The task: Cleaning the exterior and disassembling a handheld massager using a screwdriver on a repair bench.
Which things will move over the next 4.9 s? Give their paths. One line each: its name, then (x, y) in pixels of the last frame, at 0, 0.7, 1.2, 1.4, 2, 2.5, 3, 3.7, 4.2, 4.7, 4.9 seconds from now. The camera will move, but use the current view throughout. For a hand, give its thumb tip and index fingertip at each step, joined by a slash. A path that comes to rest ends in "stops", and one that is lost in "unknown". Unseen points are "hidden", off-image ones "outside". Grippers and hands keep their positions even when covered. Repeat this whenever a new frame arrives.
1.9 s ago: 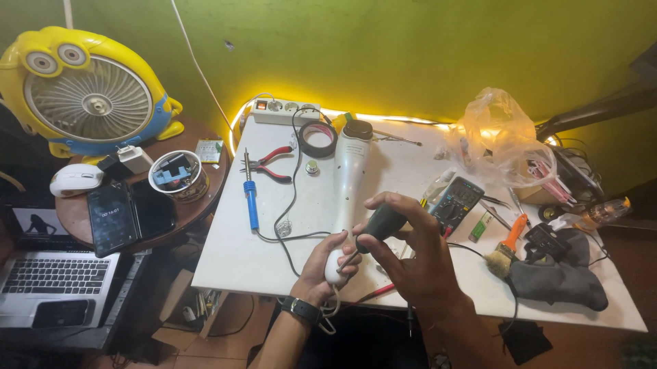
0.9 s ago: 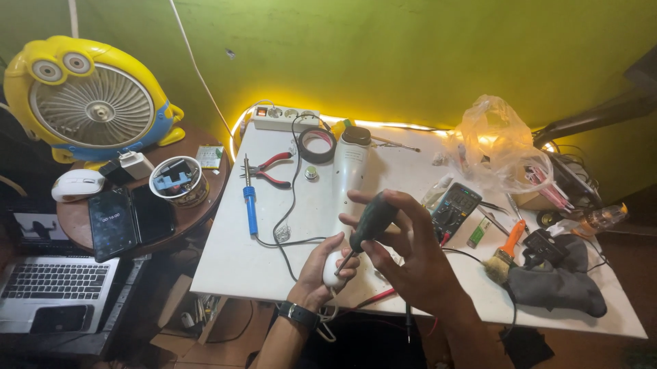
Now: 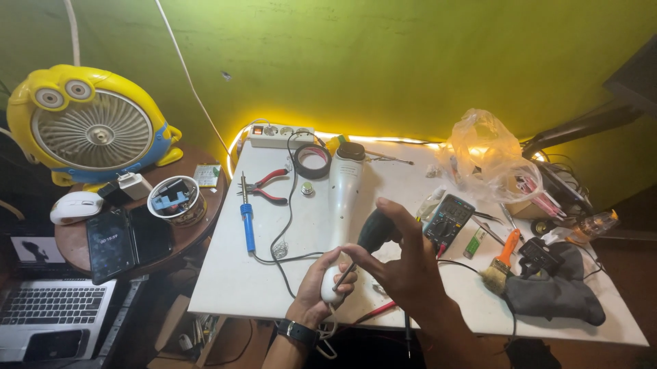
large black-handled screwdriver: (364, 246) (359, 242) (357, 245) (351, 245) (353, 248) (350, 245) (357, 241) (357, 241) (357, 239) (346, 242) (349, 240)
right hand: (347, 253)/(382, 206) (347, 253)/(376, 200) (346, 255)/(378, 208) (362, 248)/(366, 201) (356, 252)/(374, 207) (352, 250)/(368, 202) (341, 246)/(377, 197) (346, 251)/(373, 198) (345, 244)/(379, 198) (345, 247)/(352, 193) (352, 240)/(360, 193)

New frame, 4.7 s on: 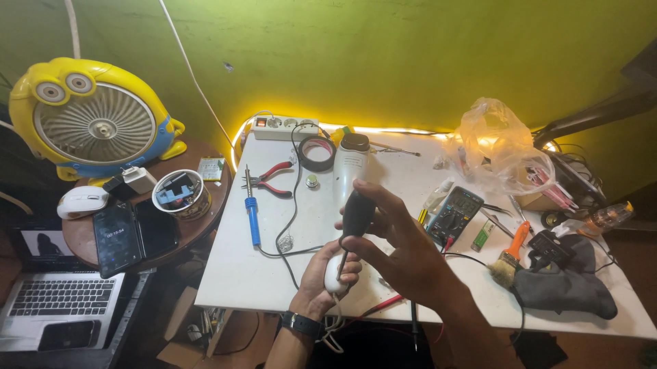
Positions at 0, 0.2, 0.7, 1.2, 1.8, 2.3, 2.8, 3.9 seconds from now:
large black-handled screwdriver: (351, 238) (354, 236) (355, 238) (356, 235) (365, 228) (390, 186) (399, 182) (384, 176)
left hand: (346, 238)/(350, 243) (345, 237)/(352, 243) (340, 230)/(353, 245) (334, 227)/(348, 244) (335, 230)/(358, 238) (331, 235)/(348, 244) (360, 232)/(359, 239) (362, 234)/(355, 237)
right hand: (350, 243)/(357, 188) (357, 236)/(365, 187) (366, 239)/(369, 196) (350, 233)/(375, 184) (367, 228)/(392, 172) (398, 182)/(431, 150) (407, 177)/(447, 143) (387, 172)/(417, 140)

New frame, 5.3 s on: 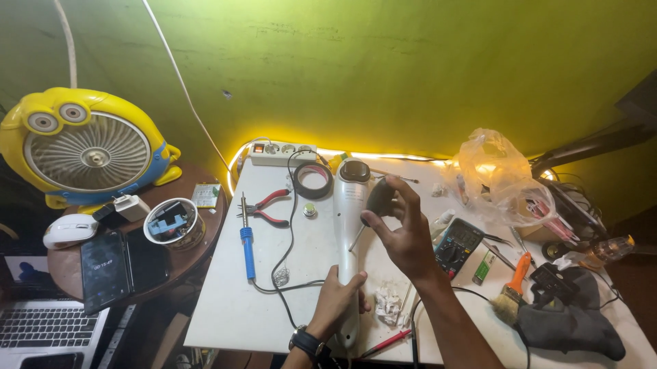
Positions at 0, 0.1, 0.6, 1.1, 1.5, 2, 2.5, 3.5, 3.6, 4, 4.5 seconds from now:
right hand: (365, 219)/(388, 181) (363, 215)/(396, 180) (378, 208)/(390, 167) (360, 213)/(390, 173) (366, 206)/(389, 163) (370, 206)/(385, 160) (362, 207)/(389, 162) (359, 207)/(388, 167) (365, 203)/(383, 162) (362, 207)/(376, 159) (362, 205)/(385, 164)

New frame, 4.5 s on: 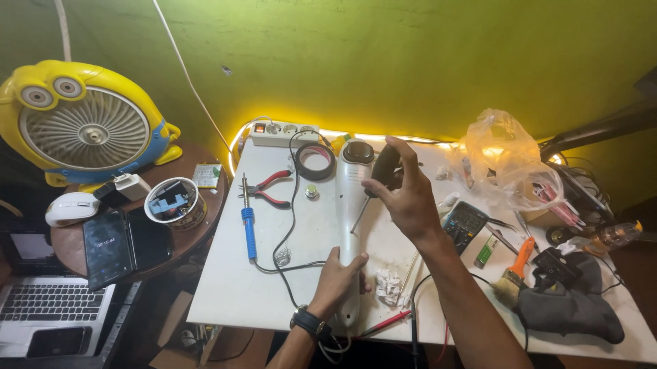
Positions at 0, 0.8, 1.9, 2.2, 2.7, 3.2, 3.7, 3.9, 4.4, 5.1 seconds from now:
right hand: (364, 186)/(388, 143) (361, 191)/(382, 146) (367, 187)/(383, 139) (370, 184)/(407, 147) (371, 183)/(389, 147) (361, 192)/(368, 148) (367, 182)/(389, 143) (374, 181)/(392, 137) (365, 189)/(377, 142) (370, 187)/(399, 145)

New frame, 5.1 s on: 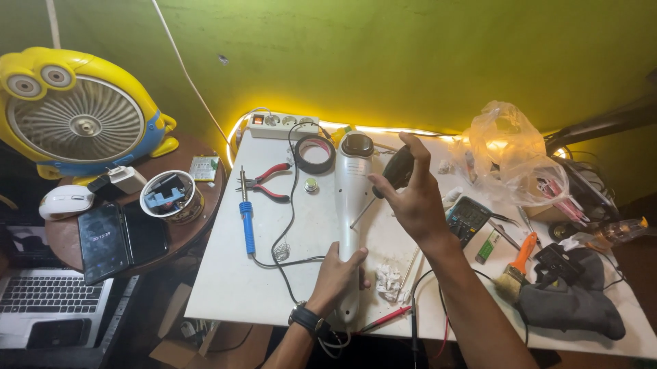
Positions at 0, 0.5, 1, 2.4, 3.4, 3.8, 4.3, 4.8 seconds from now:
large black-handled screwdriver: (382, 188) (379, 185) (369, 182) (399, 206) (387, 228) stops
thin yellow-handled screwdriver: hidden hidden hidden hidden hidden (413, 190) (380, 186) (373, 190)
right hand: (371, 181)/(402, 138) (368, 174)/(398, 141) (369, 176)/(382, 133) (394, 175)/(421, 156) (413, 219)/(408, 217) (415, 185)/(438, 140) (386, 179)/(396, 143) (374, 187)/(386, 155)

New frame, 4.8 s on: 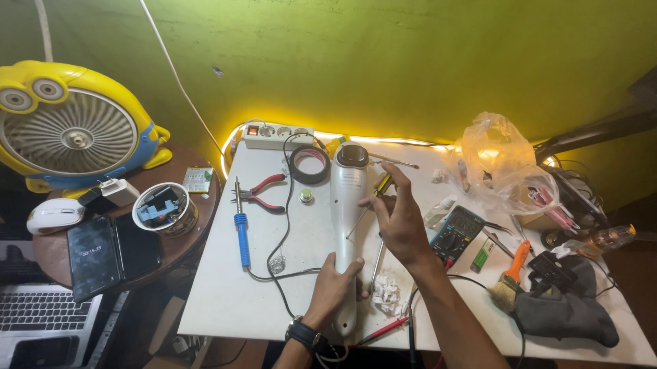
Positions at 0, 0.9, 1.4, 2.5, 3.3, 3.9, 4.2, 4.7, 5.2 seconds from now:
right hand: (371, 199)/(382, 167) (383, 184)/(378, 163) (383, 187)/(377, 166) (362, 193)/(369, 174) (359, 195)/(369, 175) (355, 189)/(360, 171) (357, 195)/(359, 160) (357, 185)/(361, 171) (353, 187)/(356, 170)

